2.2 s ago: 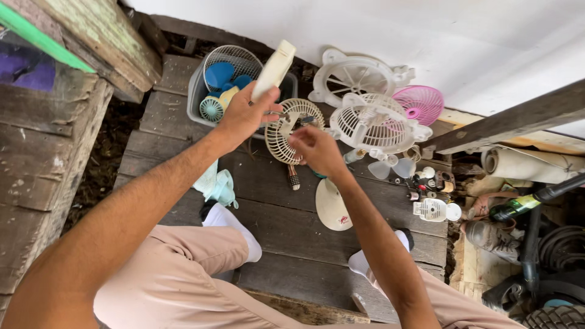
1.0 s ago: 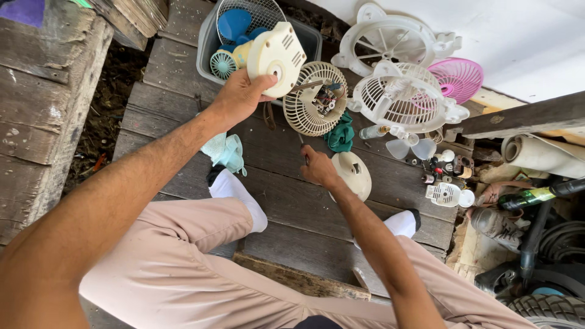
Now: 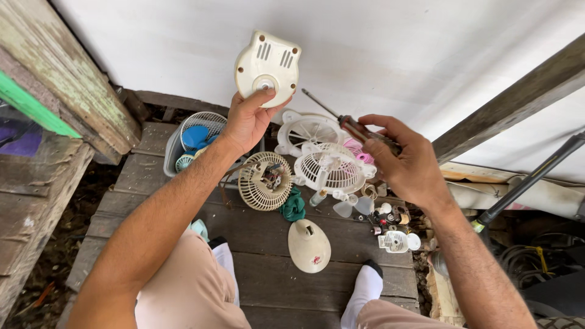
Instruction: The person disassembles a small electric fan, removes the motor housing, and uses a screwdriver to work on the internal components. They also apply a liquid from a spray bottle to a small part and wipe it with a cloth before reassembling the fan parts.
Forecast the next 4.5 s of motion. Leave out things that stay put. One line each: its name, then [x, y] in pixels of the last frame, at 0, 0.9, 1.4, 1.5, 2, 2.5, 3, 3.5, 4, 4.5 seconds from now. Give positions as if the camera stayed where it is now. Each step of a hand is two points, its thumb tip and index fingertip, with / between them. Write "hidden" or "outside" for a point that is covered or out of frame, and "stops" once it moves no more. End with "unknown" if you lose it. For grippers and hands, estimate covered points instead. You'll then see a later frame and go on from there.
cream plastic fan motor housing: [268, 69] [278, 71] [291, 79] [296, 83] [300, 86] [301, 86] [302, 87] [311, 97] [320, 103] [325, 104]
screwdriver with red and black handle: [355, 129] [347, 125] [347, 127] [348, 129] [345, 130] [341, 139] [340, 133] [343, 141] [346, 149] [352, 147]
left hand: [271, 91]/[278, 77] [286, 96]/[287, 86] [299, 104]/[301, 100] [302, 107]/[304, 103] [303, 112]/[303, 112] [302, 107]/[302, 107] [304, 108]/[303, 109] [310, 118]/[310, 109] [318, 119]/[319, 98] [323, 121]/[325, 102]
right hand: [368, 145]/[364, 123] [363, 141]/[357, 122] [366, 141]/[358, 128] [366, 140]/[349, 130] [353, 148]/[354, 127] [357, 143]/[335, 153] [341, 147]/[350, 133] [343, 151]/[343, 135] [350, 154]/[339, 161] [351, 155]/[362, 157]

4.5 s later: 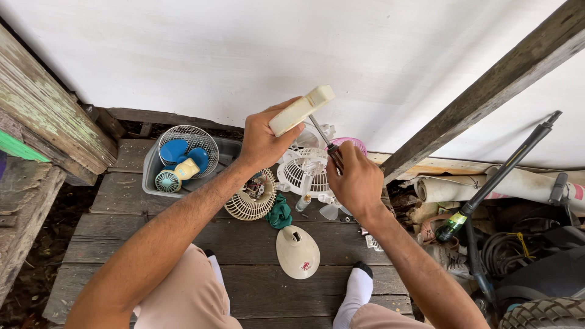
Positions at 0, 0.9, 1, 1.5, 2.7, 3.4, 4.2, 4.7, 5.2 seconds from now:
cream plastic fan motor housing: [302, 110] [305, 160] [305, 158] [310, 167] [327, 166] [443, 165] [440, 158] [441, 138] [442, 138]
screwdriver with red and black handle: [332, 150] [344, 165] [341, 166] [346, 175] [359, 191] [440, 202] [450, 208] [460, 190] [454, 183]
left hand: [301, 126]/[302, 108] [301, 122]/[316, 136] [303, 121]/[314, 137] [310, 131]/[318, 146] [327, 136]/[334, 147] [442, 167]/[431, 156] [440, 171]/[435, 160] [444, 150]/[434, 138] [444, 148]/[439, 137]
right hand: [332, 158]/[342, 159] [332, 171]/[337, 155] [335, 175]/[335, 162] [337, 181]/[344, 170] [351, 198]/[353, 180] [435, 204]/[443, 194] [456, 208]/[452, 197] [472, 188]/[453, 179] [452, 188]/[458, 176]

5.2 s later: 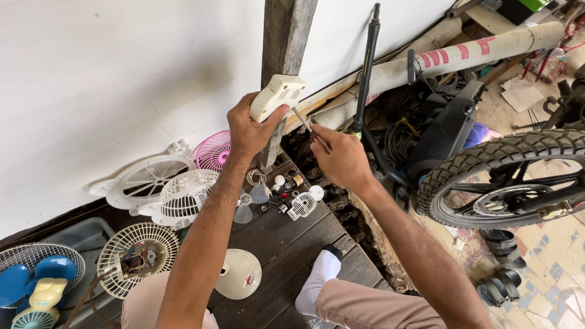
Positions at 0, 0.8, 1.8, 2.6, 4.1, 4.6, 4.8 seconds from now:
left hand: [284, 108]/[274, 97] [284, 112]/[271, 102] [281, 112]/[269, 106] stops
right hand: [315, 144]/[316, 125] [323, 150]/[329, 143] [322, 149]/[329, 143] [326, 153]/[324, 139] [327, 153]/[316, 142] [331, 152]/[315, 139] [325, 154]/[323, 129]

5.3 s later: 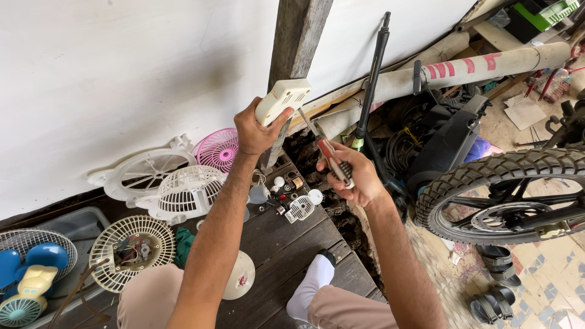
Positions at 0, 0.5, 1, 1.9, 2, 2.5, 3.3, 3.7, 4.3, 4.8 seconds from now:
cream plastic fan motor housing: [282, 101] [282, 101] [285, 104] [307, 165] [299, 181] [268, 219] [237, 197] stops
screwdriver with red and black handle: [325, 147] [322, 148] [324, 144] [370, 146] [349, 145] [315, 163] [311, 208] [307, 203] [293, 196] [296, 179]
left hand: [289, 110]/[277, 105] [289, 111]/[276, 106] [292, 115]/[280, 109] [290, 155]/[279, 160] [286, 169]/[274, 174] [210, 222]/[253, 167] [226, 198]/[224, 172] stops
right hand: [332, 159]/[325, 143] [332, 154]/[332, 153] [335, 155]/[331, 149] [348, 146]/[342, 156] [325, 154]/[328, 161] [286, 185]/[300, 183] [279, 208]/[284, 184] [284, 201]/[282, 181] [273, 199]/[272, 182] [276, 179]/[275, 180]

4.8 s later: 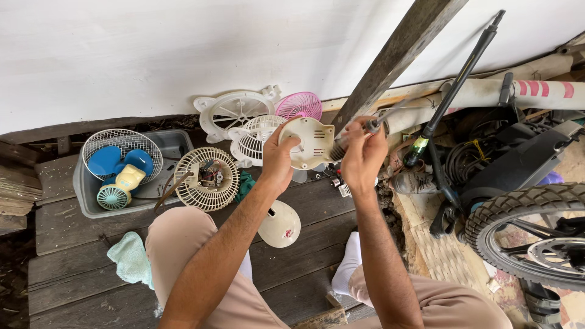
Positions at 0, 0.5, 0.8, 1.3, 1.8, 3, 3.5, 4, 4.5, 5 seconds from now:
cream plastic fan motor housing: [307, 143] [313, 178] [316, 198] [307, 201] [309, 204] [311, 208] [310, 204] [303, 208] [296, 196] [293, 186]
screwdriver with red and black handle: [371, 127] [340, 178] [338, 194] [331, 193] [332, 194] [336, 197] [334, 195] [329, 193] [320, 182] [317, 188]
left hand: [298, 140]/[301, 120] [309, 173]/[308, 164] [309, 194]/[290, 187] [297, 200]/[286, 196] [298, 199]/[290, 195] [303, 194]/[294, 191] [300, 193]/[293, 191] [304, 197]/[299, 198] [292, 184]/[289, 189] [286, 174]/[286, 178]
right hand: [355, 123]/[351, 125] [324, 179]/[326, 181] [324, 199]/[326, 200] [316, 204]/[320, 206] [317, 204]/[320, 206] [321, 207]/[326, 207] [319, 207]/[324, 207] [315, 203]/[317, 206] [312, 198]/[318, 194] [321, 173]/[323, 169]

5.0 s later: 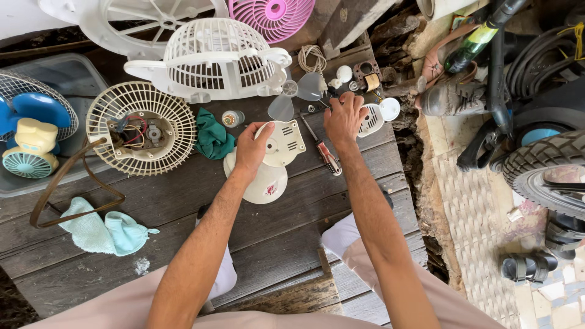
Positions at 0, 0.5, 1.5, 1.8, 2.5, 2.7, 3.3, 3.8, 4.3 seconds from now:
cream plastic fan motor housing: [282, 143] [286, 141] [397, 179] [411, 204] [418, 192] [419, 193] [410, 190] [399, 186] [384, 195]
small thin metal pin: hidden hidden [448, 187] [451, 231] hidden hidden hidden [423, 211] [413, 230]
left hand: [271, 125]/[273, 128] [276, 125]/[278, 125] [375, 141]/[407, 137] [398, 171]/[425, 145] [403, 176]/[417, 138] [389, 170]/[409, 139] [382, 163]/[402, 131] [359, 160]/[389, 133] [341, 163]/[379, 129]
right hand: [328, 112]/[332, 105] [327, 108]/[331, 105] [459, 197]/[470, 181] [471, 238]/[484, 237] [446, 212]/[461, 204] [432, 208]/[437, 195] [426, 198]/[440, 192] [429, 224]/[457, 224] [418, 236]/[436, 239]

